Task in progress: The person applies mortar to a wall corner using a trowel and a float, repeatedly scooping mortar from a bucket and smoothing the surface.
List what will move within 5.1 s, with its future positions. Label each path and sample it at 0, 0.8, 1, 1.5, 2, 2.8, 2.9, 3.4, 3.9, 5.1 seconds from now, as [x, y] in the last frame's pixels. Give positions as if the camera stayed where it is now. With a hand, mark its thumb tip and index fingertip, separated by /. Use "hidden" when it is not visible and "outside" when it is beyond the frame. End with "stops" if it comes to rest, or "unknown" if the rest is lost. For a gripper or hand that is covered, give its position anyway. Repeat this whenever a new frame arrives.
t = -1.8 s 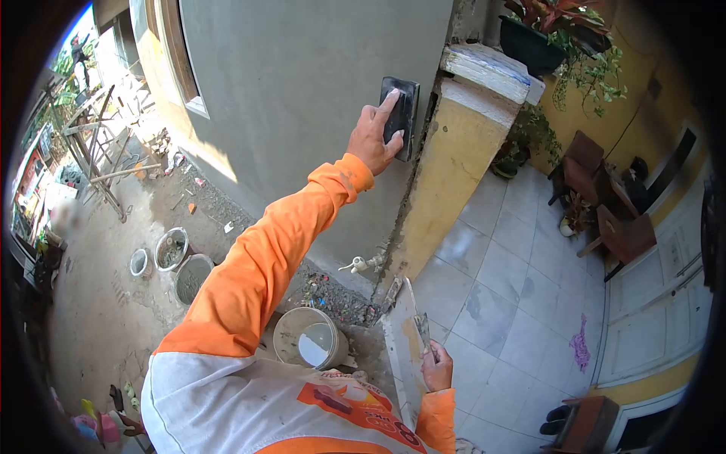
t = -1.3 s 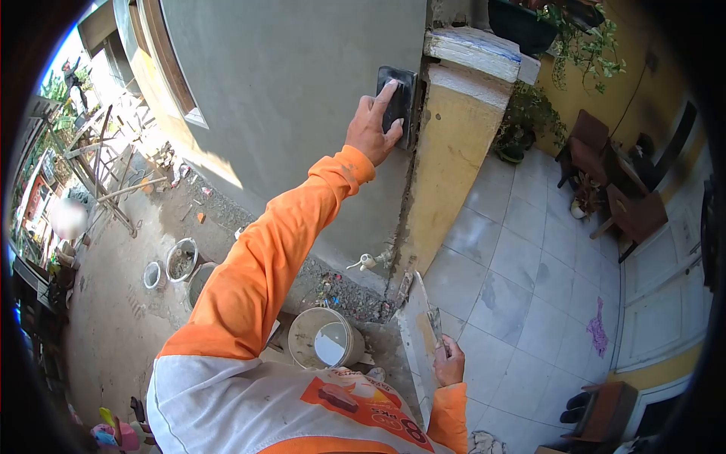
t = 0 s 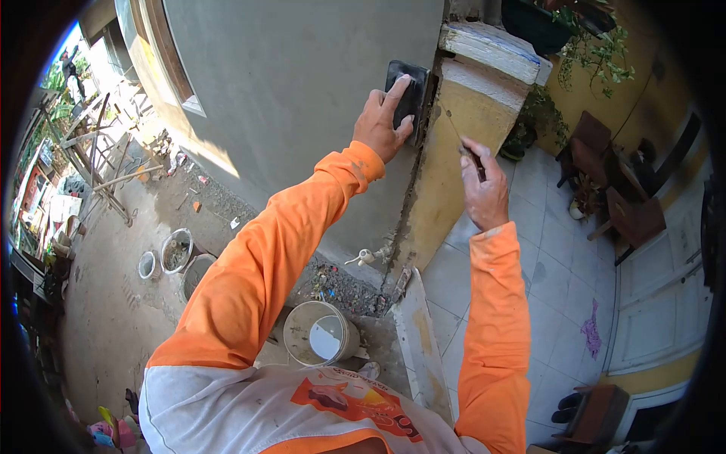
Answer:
small wooden-handled putty trowel: [463, 144] [436, 176] [454, 144] [445, 134] [454, 130] [427, 123] [422, 138] [430, 123] [435, 117] [435, 143]
right hand: [467, 157]/[465, 138] [450, 188]/[444, 173] [461, 160]/[457, 143] [455, 150]/[451, 135] [461, 145]/[457, 128] [425, 139]/[431, 121] [419, 156]/[425, 138] [431, 140]/[434, 122] [435, 136]/[439, 119] [426, 159]/[435, 141]

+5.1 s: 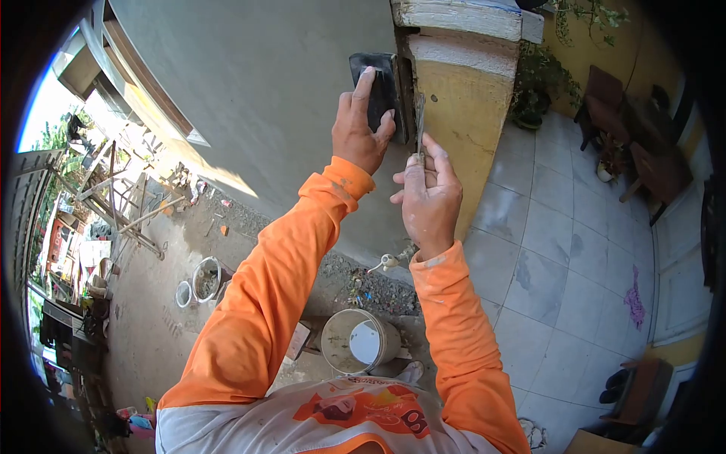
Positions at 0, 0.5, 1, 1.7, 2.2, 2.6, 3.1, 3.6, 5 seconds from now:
black rectangular plastering float: [377, 95] [374, 92] [375, 96] [374, 95] [376, 92] [374, 92] [375, 93] [379, 95] [368, 258]
small wooden-handled putty trowel: [420, 138] [400, 100] [423, 148] [417, 136] [393, 145] [432, 120] [422, 132] [443, 257] [472, 354]
left hand: [388, 112]/[371, 67] [389, 114]/[370, 67] [386, 113]/[369, 66] [386, 113]/[367, 69] [387, 113]/[368, 67] [386, 113]/[365, 68] [385, 113]/[368, 69] [387, 116]/[369, 75] [371, 269]/[352, 245]
right hand: [413, 159]/[420, 136] [394, 113]/[407, 98] [427, 161]/[430, 139] [415, 150]/[416, 132] [399, 165]/[405, 139] [423, 126]/[421, 100] [422, 148]/[416, 123] [443, 267]/[442, 254] [466, 362]/[473, 351]

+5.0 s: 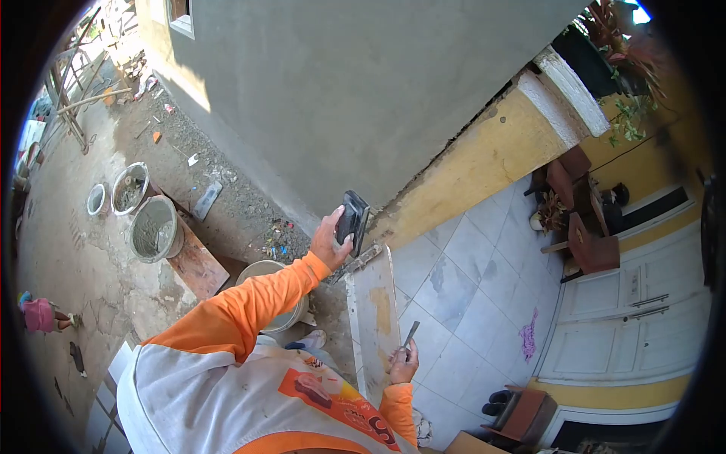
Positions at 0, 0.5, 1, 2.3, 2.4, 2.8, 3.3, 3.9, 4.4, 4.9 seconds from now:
black rectangular plastering float: [352, 222] [198, 290] [183, 361] [158, 353] [130, 318] [118, 204] [155, 207] [174, 206] [198, 213] [252, 222]
small wooden-handled putty trowel: [408, 339] [253, 292] [119, 198] [107, 177] [108, 173] [133, 189] [168, 229] [183, 201] [180, 266] [297, 300]
left hand: [348, 234]/[341, 203] [187, 284]/[192, 272] [177, 360]/[174, 364] [153, 354]/[149, 357] [126, 319]/[121, 320] [107, 207]/[118, 191] [141, 198]/[157, 194] [157, 200]/[186, 181] [187, 208]/[205, 189] [230, 210]/[272, 187]
right hand: [402, 346]/[408, 337] [252, 291]/[253, 288] [120, 201]/[120, 196] [105, 172]/[108, 173] [107, 171]/[109, 173] [135, 197]/[136, 187] [177, 243]/[167, 225] [189, 215]/[190, 199] [185, 277]/[186, 264] [298, 311]/[302, 294]

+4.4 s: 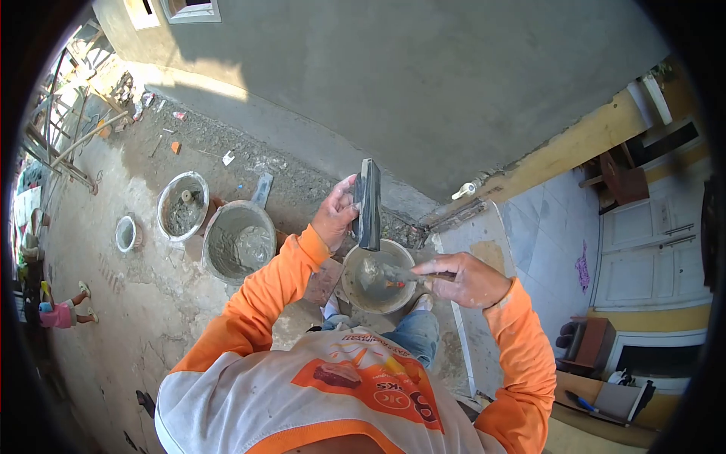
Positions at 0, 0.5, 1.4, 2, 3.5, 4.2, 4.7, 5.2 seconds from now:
black rectangular plastering float: [368, 205] [491, 203] [546, 220] [519, 218] [580, 136] [581, 121] stops
small wooden-handled putty trowel: [410, 275] [521, 265] [577, 227] [559, 275] [555, 273] [551, 267] stops
left hand: [358, 202]/[359, 175] [490, 194]/[489, 164] [555, 217]/[538, 186] [513, 226]/[513, 194] [574, 143]/[588, 118] [575, 130]/[591, 110] stops
right hand: [431, 284]/[415, 269] [526, 274]/[523, 259] [584, 236]/[576, 223] [572, 268]/[556, 258] [562, 279]/[553, 265] [559, 274]/[549, 261] stops

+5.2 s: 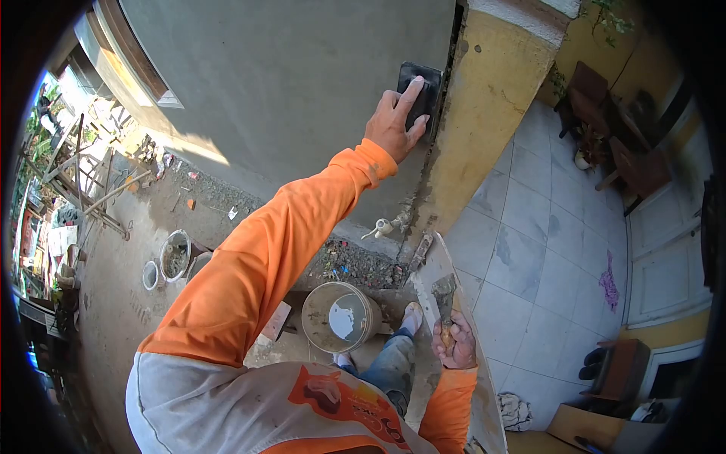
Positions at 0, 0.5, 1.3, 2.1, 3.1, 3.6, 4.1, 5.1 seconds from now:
small wooden-handled putty trowel: [445, 314] [470, 251] [449, 133] [458, 164] [457, 117] [456, 153] [446, 173] [436, 148]
right hand: [456, 324]/[444, 307] [479, 262]/[472, 243] [444, 152]/[448, 136] [462, 176]/[460, 158] [455, 130]/[458, 112] [453, 167]/[455, 150] [453, 188]/[450, 172] [431, 160]/[435, 147]

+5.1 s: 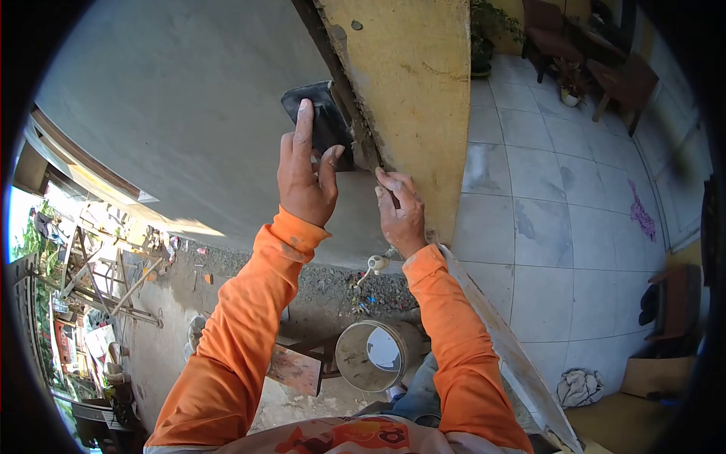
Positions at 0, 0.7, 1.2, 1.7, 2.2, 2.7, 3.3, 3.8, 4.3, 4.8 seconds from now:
black rectangular plastering float: [321, 125] [317, 130] [316, 130] [317, 131] [322, 137] [326, 185] [336, 245] [270, 130] [319, 277] [254, 395]
small wooden-handled putty trowel: [381, 170] [387, 146] [380, 106] [411, 194] [454, 263] [492, 311] [490, 320] [461, 311] [480, 336] [288, 363]
left hand: [334, 148]/[306, 100] [333, 147]/[304, 99] [334, 147]/[304, 99] [333, 148]/[302, 100] [340, 155]/[308, 111] [342, 200]/[307, 168] [346, 254]/[328, 231] [293, 152]/[252, 113] [312, 280]/[292, 242] [234, 387]/[250, 376]
right hand: [382, 187]/[379, 170] [411, 165]/[397, 148] [411, 126]/[392, 104] [435, 202]/[421, 190] [457, 275]/[452, 261] [491, 329]/[492, 316] [488, 335]/[489, 323] [461, 329]/[462, 315] [476, 354]/[480, 340] [299, 383]/[291, 362]

